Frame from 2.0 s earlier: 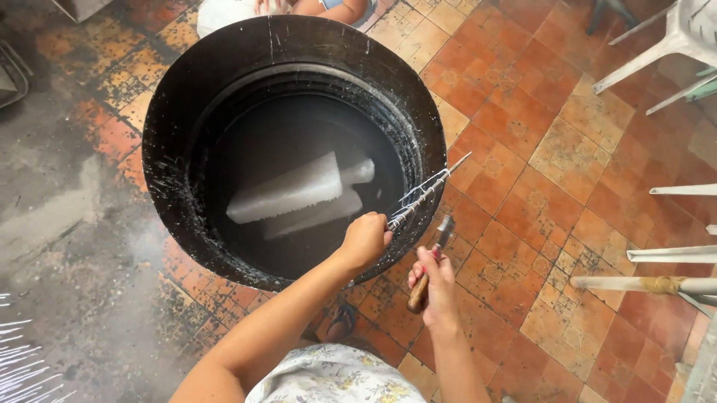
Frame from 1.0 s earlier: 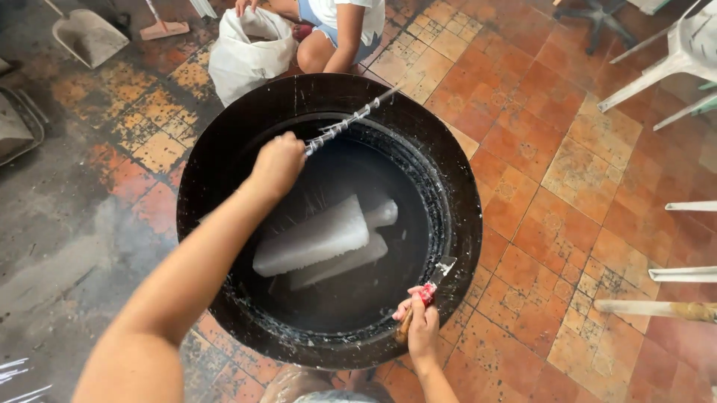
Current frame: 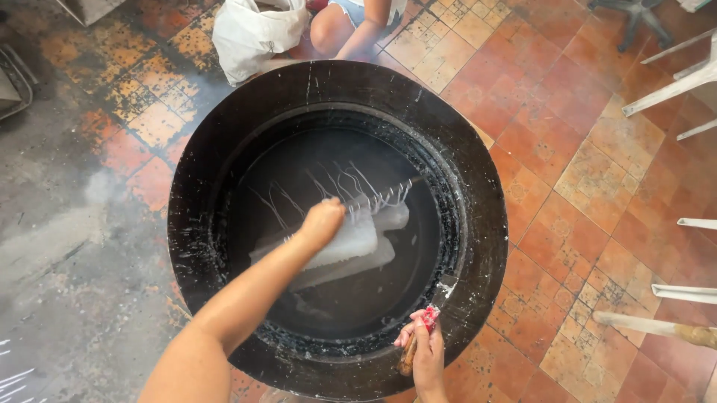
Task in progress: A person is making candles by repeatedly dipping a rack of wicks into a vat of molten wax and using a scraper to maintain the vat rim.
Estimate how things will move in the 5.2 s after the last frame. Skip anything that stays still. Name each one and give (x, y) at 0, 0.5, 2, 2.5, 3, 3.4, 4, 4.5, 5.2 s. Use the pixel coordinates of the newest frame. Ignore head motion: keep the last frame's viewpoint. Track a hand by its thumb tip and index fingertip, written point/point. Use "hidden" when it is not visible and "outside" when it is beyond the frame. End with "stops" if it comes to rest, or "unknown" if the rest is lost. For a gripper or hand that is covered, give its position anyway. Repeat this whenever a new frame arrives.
wooden rod with white wicks: (342, 213) (323, 143) (330, 162) (304, 159) (311, 150) (332, 168) (320, 168) (323, 165) (325, 171)
scraper with red and wooden handle: (427, 319) (435, 315) (419, 300) (419, 299) (421, 297) (420, 299) (420, 295) stops
left hand: (338, 216)/(337, 220) (318, 147)/(313, 152) (330, 163)/(325, 166) (300, 162)/(298, 164) (308, 154)/(307, 152) (322, 172)/(324, 173) (312, 169)/(312, 170) stops
right hand: (421, 320)/(411, 319) (427, 317)/(417, 315) (411, 303)/(402, 301) (410, 302)/(401, 302) (413, 301)/(403, 301) (411, 302)/(403, 300) stops

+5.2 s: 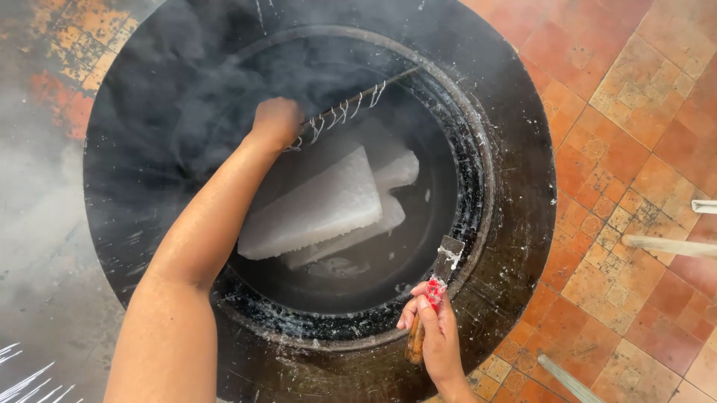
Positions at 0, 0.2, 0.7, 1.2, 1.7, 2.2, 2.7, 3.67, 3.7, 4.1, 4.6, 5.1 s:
left hand: (292, 125)/(290, 130) (284, 124)/(287, 129) (294, 140)/(288, 141) (266, 128)/(276, 132) (289, 132)/(287, 135) (287, 128)/(284, 128) (284, 131)/(291, 128) (289, 134)/(295, 135) (291, 134)/(296, 134) (291, 125)/(295, 131) (287, 129)/(296, 131) (298, 140)/(298, 135)

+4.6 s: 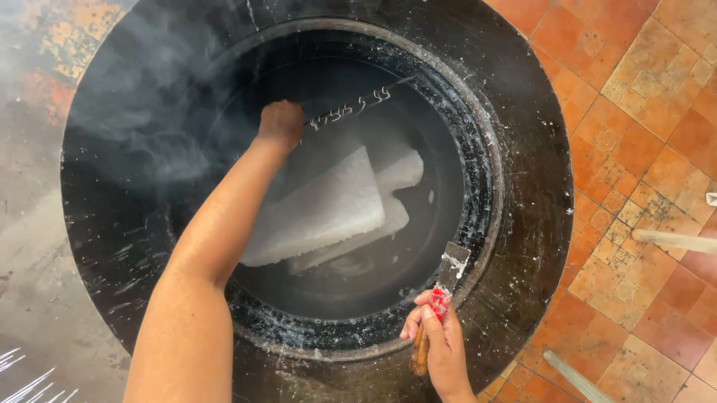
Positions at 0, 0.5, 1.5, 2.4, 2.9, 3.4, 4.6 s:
scraper with red and wooden handle: (439, 300) (436, 297) (435, 296) (433, 297) (433, 297) (433, 296) (458, 311)
left hand: (283, 129)/(293, 130) (296, 140)/(295, 134) (291, 131)/(290, 135) (286, 121)/(289, 123) (290, 121)/(287, 124) (299, 126)/(297, 125) (274, 119)/(281, 123)
right hand: (428, 307)/(415, 306) (425, 304)/(413, 303) (424, 303)/(411, 302) (422, 304)/(411, 300) (424, 305)/(410, 302) (424, 304)/(410, 301) (425, 310)/(431, 327)

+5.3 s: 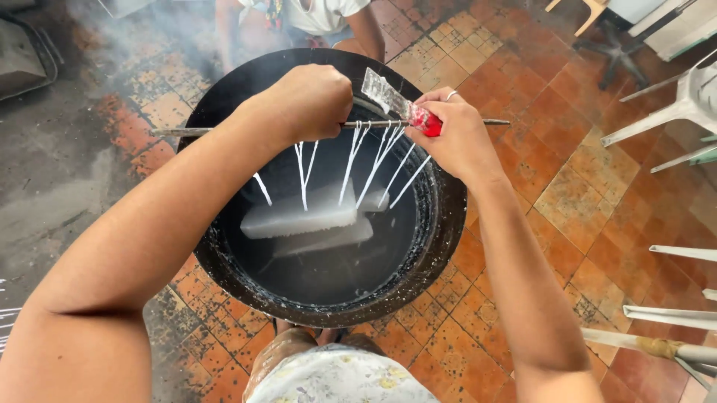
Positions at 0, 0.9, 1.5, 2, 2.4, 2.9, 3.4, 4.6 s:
wooden rod with white wicks: (342, 127) (328, 179) (325, 172) (334, 165) (326, 172) (313, 169) (316, 168) (343, 165)
scraper with red and wooden handle: (421, 118) (474, 178) (463, 177) (475, 172) (469, 172) (473, 168) (478, 169) (495, 165)
left hand: (320, 117)/(318, 126) (315, 181)/(320, 173) (343, 178)/(344, 165) (351, 173)/(353, 161) (355, 165)/(352, 159) (262, 176)/(264, 158) (260, 169)/(264, 168) (217, 165)/(206, 163)
right hand: (407, 132)/(413, 125) (460, 195)/(467, 176) (448, 195)/(453, 177) (458, 192)/(464, 174) (451, 195)/(458, 177) (450, 184)/(451, 172) (456, 185)/(456, 176) (466, 181)/(466, 153)

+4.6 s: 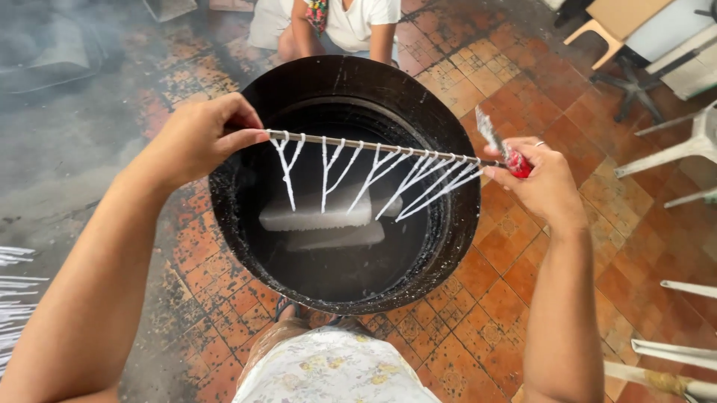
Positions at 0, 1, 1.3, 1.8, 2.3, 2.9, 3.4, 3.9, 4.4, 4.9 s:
wooden rod with white wicks: (375, 148) (370, 109) (372, 81) (367, 82) (372, 80) (384, 77) (395, 78) (394, 73) (401, 79) (395, 74)
scraper with red and wooden handle: (513, 160) (421, 217) (404, 233) (433, 166) (400, 201) (426, 183) (403, 187) (411, 214) (427, 194) (427, 215)
left hand: (266, 136)/(256, 134) (231, 114)/(224, 114) (224, 90)/(209, 90) (221, 96)/(207, 98) (223, 95)/(206, 99) (232, 95)/(216, 98) (238, 97)/(225, 99) (244, 90)/(227, 90) (246, 96)/(230, 93) (232, 97)/(216, 94)
right hand: (486, 173)/(487, 149) (414, 216)/(422, 226) (401, 236)/(408, 240) (424, 169)/(426, 168) (395, 203)/(400, 210) (419, 184)/(418, 184) (399, 190)/(401, 197) (408, 216)/(407, 225) (422, 197)/(422, 198) (422, 215)/(420, 221)

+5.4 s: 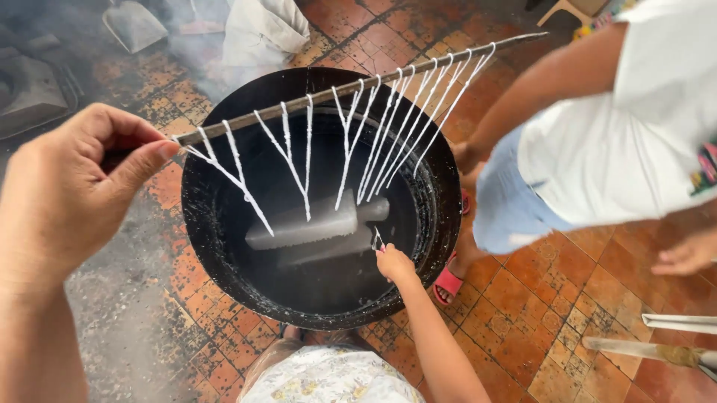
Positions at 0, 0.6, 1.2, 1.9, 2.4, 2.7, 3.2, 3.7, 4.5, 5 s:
wooden rod with white wicks: (336, 93) (355, 109) (368, 111) (376, 111) (380, 114) (383, 108) (387, 114) (396, 113) (390, 114) (397, 113)
scraper with red and wooden handle: (382, 247) (360, 207) (389, 206) (357, 227) (356, 209) (342, 232) (363, 207) (338, 233) (315, 220) (337, 274)
left hand: (173, 149)/(155, 146) (203, 161)/(192, 163) (224, 160)/(215, 164) (227, 162)/(219, 168) (239, 160)/(230, 165) (245, 155)/(235, 162) (257, 161)/(246, 165) (262, 161)/(251, 167) (262, 167)/(256, 168) (268, 168)/(258, 171)
right hand: (381, 250)/(386, 258) (357, 213)/(362, 217) (385, 216)/(383, 219) (354, 231)/(360, 237) (352, 215)/(353, 213) (340, 237)/(345, 239) (356, 215)/(359, 220) (335, 237)/(345, 238) (308, 228)/(320, 229) (335, 282)/(347, 281)

